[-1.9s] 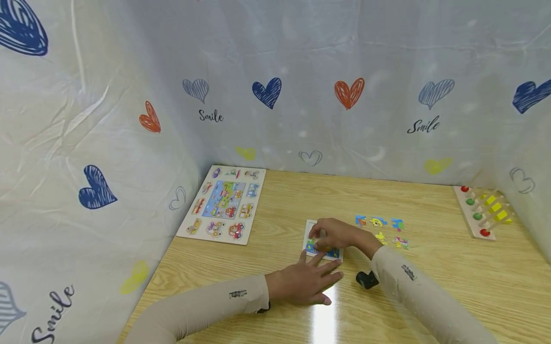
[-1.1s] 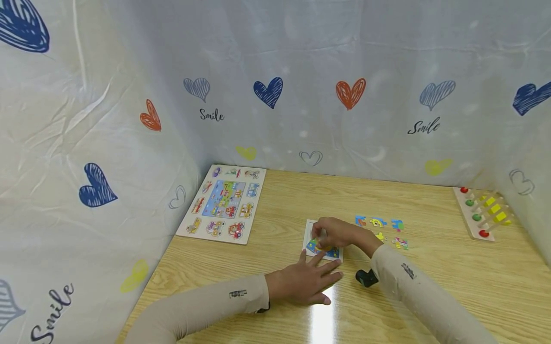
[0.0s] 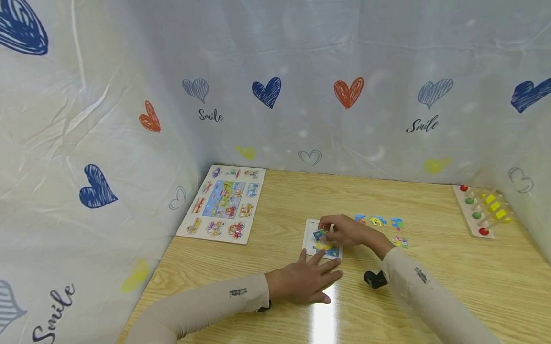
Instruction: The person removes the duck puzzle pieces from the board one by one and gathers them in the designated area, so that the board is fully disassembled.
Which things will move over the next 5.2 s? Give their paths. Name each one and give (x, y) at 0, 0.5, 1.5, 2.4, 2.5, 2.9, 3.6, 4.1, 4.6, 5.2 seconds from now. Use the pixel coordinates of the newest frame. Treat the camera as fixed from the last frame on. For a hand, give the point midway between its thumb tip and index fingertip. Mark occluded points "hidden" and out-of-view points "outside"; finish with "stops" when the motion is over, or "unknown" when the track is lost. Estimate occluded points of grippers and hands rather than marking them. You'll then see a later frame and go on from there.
blue and green corner puzzle piece: (320, 235) (340, 233) (363, 249) (363, 253) stops
right hand: (319, 237) (339, 234) (360, 249) (363, 254) (363, 254) (362, 255) (361, 256) (360, 256) (360, 256) (334, 241)

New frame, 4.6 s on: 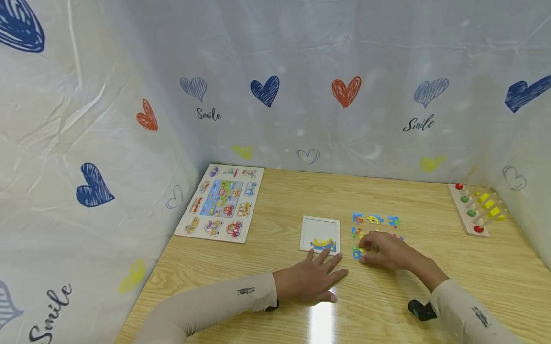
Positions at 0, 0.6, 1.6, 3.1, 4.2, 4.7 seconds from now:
right hand: (358, 254) (332, 239) (326, 245) (323, 244) (316, 240) (316, 240)

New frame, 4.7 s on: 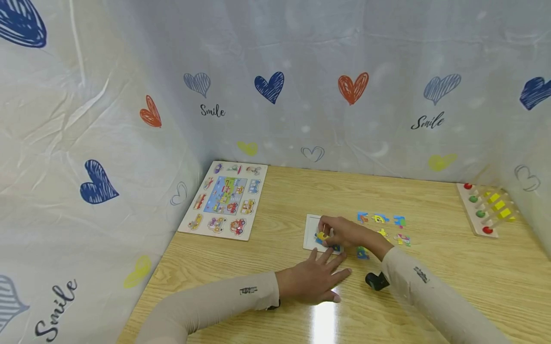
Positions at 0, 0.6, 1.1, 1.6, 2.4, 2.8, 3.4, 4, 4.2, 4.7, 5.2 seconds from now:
yellow puzzle piece with blue edge: (323, 238) (342, 230) (375, 246) (385, 257) (385, 257) (384, 256) (383, 257) (382, 256) (382, 256) (381, 255) hidden
right hand: (320, 239) (340, 230) (375, 245) (385, 256) (385, 259) (383, 259) (382, 259) (382, 255) (381, 254) (378, 255) (366, 252)

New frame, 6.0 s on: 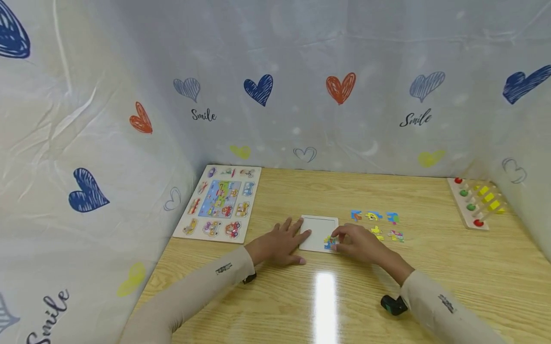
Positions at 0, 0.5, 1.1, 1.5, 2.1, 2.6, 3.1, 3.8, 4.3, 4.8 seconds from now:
blue and yellow corner puzzle piece: (330, 244) (330, 243) (330, 242) (330, 242) (329, 242) (342, 237) (367, 235) (393, 246) (399, 253) hidden
right hand: (331, 243) (327, 244) (326, 245) (326, 244) (326, 242) (335, 234) (361, 234) (390, 243) (396, 250) unknown

